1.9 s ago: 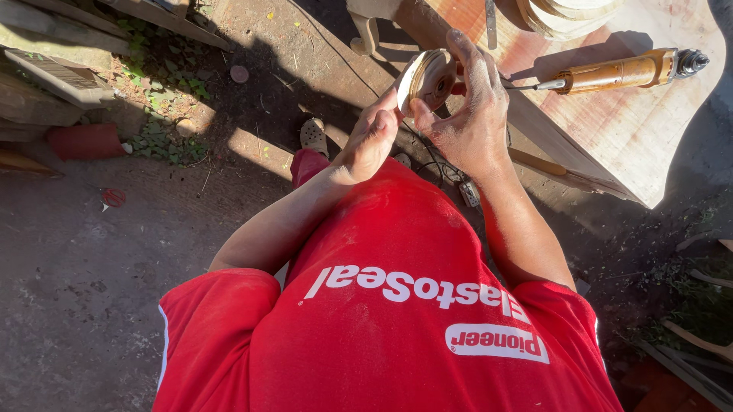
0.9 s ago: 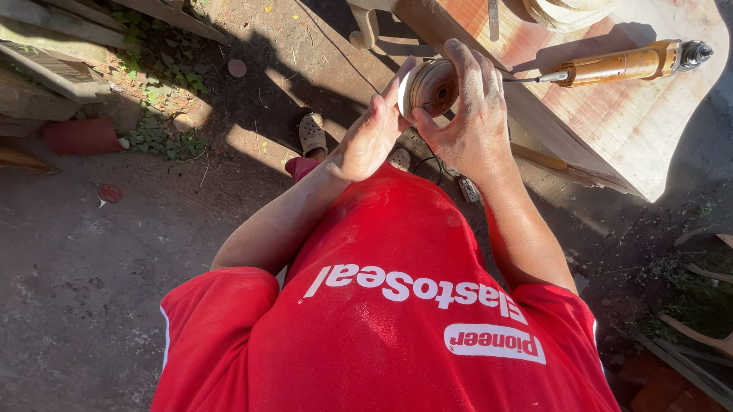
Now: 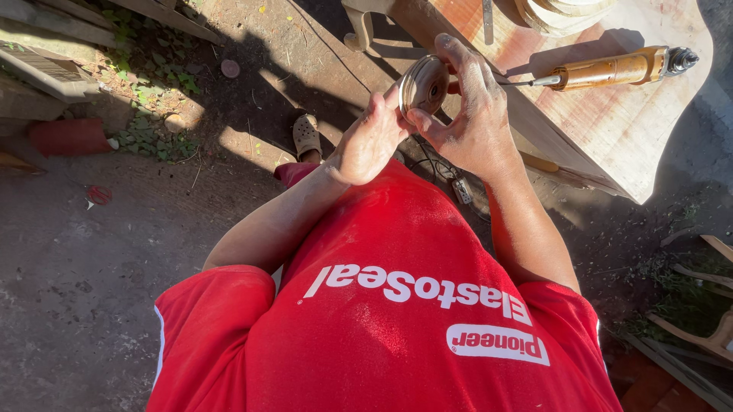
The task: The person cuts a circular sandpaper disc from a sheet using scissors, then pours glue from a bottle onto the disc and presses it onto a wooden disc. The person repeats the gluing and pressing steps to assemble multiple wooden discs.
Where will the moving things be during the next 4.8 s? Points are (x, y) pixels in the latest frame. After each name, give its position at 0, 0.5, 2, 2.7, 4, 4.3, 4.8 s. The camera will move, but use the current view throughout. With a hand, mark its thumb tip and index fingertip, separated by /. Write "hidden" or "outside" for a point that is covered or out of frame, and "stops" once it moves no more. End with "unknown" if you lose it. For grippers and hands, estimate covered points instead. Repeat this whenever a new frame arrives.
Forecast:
small pale sandpaper disc: (407, 88) (407, 82) (416, 105) (394, 92) (395, 98) (398, 100) (405, 91)
small round sanding backing pad: (426, 87) (424, 81) (435, 63) (419, 79) (429, 76) (439, 71) (419, 92)
left hand: (369, 98)/(421, 78) (379, 113)/(418, 68) (395, 135)/(420, 79) (353, 84)/(414, 68) (351, 94)/(407, 74) (343, 94)/(403, 80) (365, 117)/(414, 83)
right hand: (414, 113)/(446, 40) (408, 108)/(438, 51) (417, 80)/(464, 19) (409, 102)/(442, 30) (414, 88)/(453, 33) (423, 85)/(468, 24) (397, 120)/(437, 60)

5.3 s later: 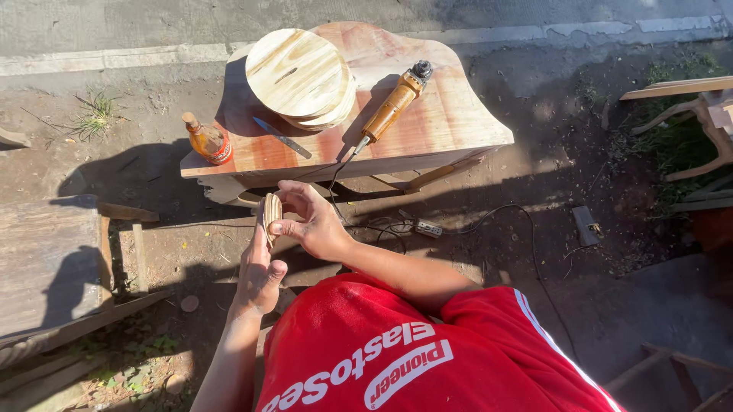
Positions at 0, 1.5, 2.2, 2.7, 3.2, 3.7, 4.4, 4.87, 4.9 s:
small pale sandpaper disc: (267, 220) (310, 203) (308, 210) (309, 213) (318, 195) (306, 203) (288, 200) (275, 219) (275, 219)
small round sanding backing pad: (274, 216) (310, 208) (304, 215) (308, 216) (328, 194) (314, 195) (314, 205) (283, 211) (283, 210)
left hand: (276, 268)/(264, 205) (345, 268)/(308, 193) (332, 266)/(299, 196) (344, 284)/(309, 207) (355, 257)/(309, 189) (361, 272)/(327, 197) (348, 268)/(309, 198) (234, 240)/(285, 196) (235, 241)/(285, 197)
right hand: (275, 228)/(279, 187) (323, 196)/(305, 182) (313, 211)/(305, 182) (324, 208)/(306, 175) (343, 193)/(323, 163) (332, 197)/(304, 168) (316, 200)/(298, 159) (288, 230)/(279, 166) (287, 228)/(279, 165)

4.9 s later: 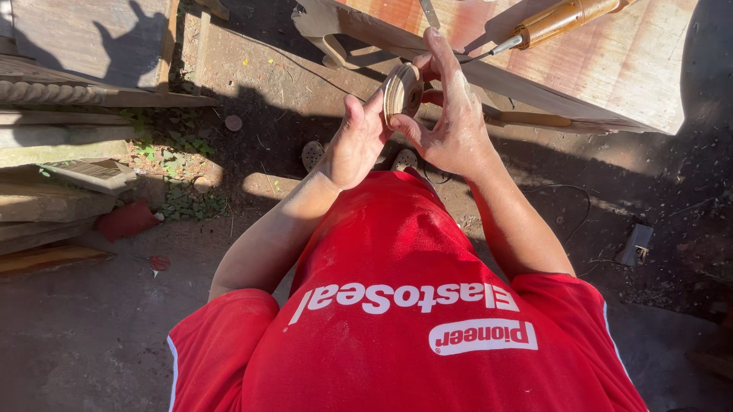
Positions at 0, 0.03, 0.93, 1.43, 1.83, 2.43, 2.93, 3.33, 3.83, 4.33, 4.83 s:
small pale sandpaper disc: (391, 98) (391, 98) (397, 115) (393, 109) (394, 120) (362, 97) (339, 99) (357, 99) (370, 91) (351, 93) (336, 99)
small round sanding backing pad: (405, 93) (406, 92) (423, 76) (404, 93) (404, 89) (391, 100) (455, 103) (445, 121) (385, 92) (364, 94) (348, 103)
left hand: (341, 102)/(409, 72) (342, 105)/(409, 73) (320, 103)/(396, 87) (337, 115)/(394, 95) (364, 141)/(400, 101) (296, 107)/(374, 82) (256, 107)/(339, 82) (280, 94)/(359, 84) (341, 112)/(382, 77) (290, 85)/(366, 72) (273, 89)/(361, 81)
right hand: (394, 117)/(438, 30) (394, 115)/(439, 28) (415, 97)/(448, 18) (395, 112)/(438, 36) (397, 108)/(439, 25) (387, 126)/(398, 42) (473, 111)/(457, 38) (475, 131)/(457, 63) (381, 94)/(436, 47) (373, 125)/(376, 78) (360, 135)/(357, 87)

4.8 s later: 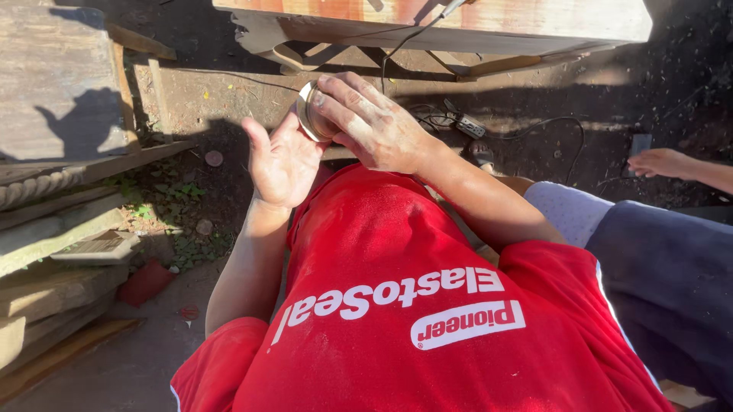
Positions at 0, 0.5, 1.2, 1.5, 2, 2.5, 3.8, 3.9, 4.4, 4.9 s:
small pale sandpaper disc: (306, 111) (331, 92) (371, 97) (375, 114) (338, 92) (334, 107) (454, 69) (472, 63) (545, 52) (568, 34)
small round sanding backing pad: (318, 112) (345, 90) (391, 92) (389, 99) (359, 88) (350, 109) (449, 72) (463, 66) (527, 63) (555, 43)
left hand: (241, 121)/(325, 85) (329, 155)/(326, 63) (405, 183)/(378, 80) (403, 214)/(392, 115) (284, 109)/(345, 64) (269, 118)/(349, 80) (455, 98)/(447, 45) (469, 85)/(460, 43) (559, 129)/(550, 33) (557, 115)/(588, 17)
right hand: (339, 138)/(322, 94) (338, 106)/(357, 40) (402, 101)/(386, 44) (405, 113)/(384, 50) (347, 111)/(375, 49) (359, 140)/(355, 91) (439, 100)/(488, 42) (453, 92)/(507, 37) (566, 58)/(544, 24) (579, 39)/outside

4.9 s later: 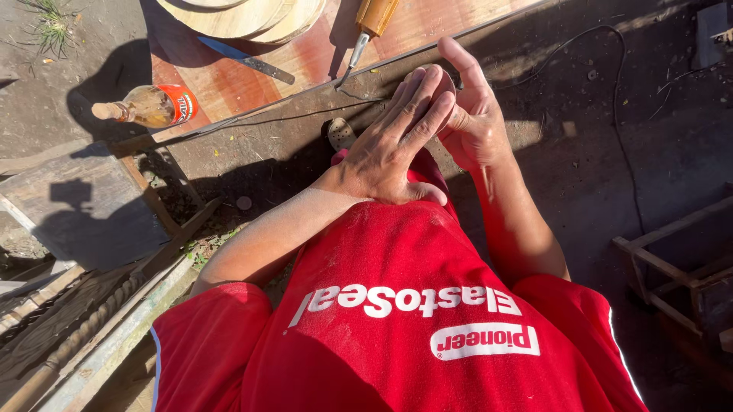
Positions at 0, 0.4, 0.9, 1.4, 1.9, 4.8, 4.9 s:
small pale sandpaper disc: (410, 93) (412, 79) (465, 48) (451, 8) outside outside outside
small round sanding backing pad: (441, 94) (450, 81) (529, 4) outside outside stops
large round wooden disc: (212, 2) (212, 2) (212, 2) (212, 2) hidden outside outside
left hand: (447, 197)/(446, 87) (423, 72)/(463, 54) outside/(507, 4) outside outside outside outside
right hand: (447, 108)/(445, 41) (430, 99)/(509, 41) (513, 22)/outside outside outside (496, 107)/(502, 107) (496, 108)/(501, 108)

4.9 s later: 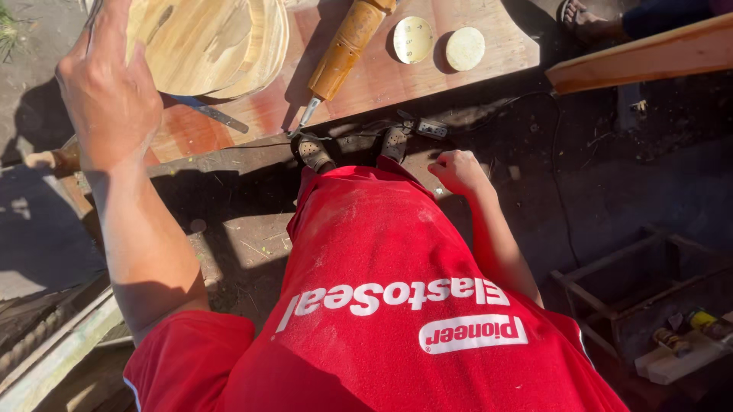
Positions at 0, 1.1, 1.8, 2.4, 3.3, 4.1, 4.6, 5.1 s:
large round wooden disc: (189, 40) hidden (140, 77) (345, 55) (474, 73) (454, 90) (462, 99) (248, 37)
large round wooden disc: hidden hidden (237, 16) (237, 16) (73, 62) (199, 54) (200, 65) (192, 62)
right hand: (432, 167)/(438, 166) (389, 146)/(396, 143) (374, 135)/(378, 128) (382, 92)/(379, 79) (492, 121)/(492, 119) (480, 126)/(483, 102) (491, 136)/(490, 114) (289, 25)/outside

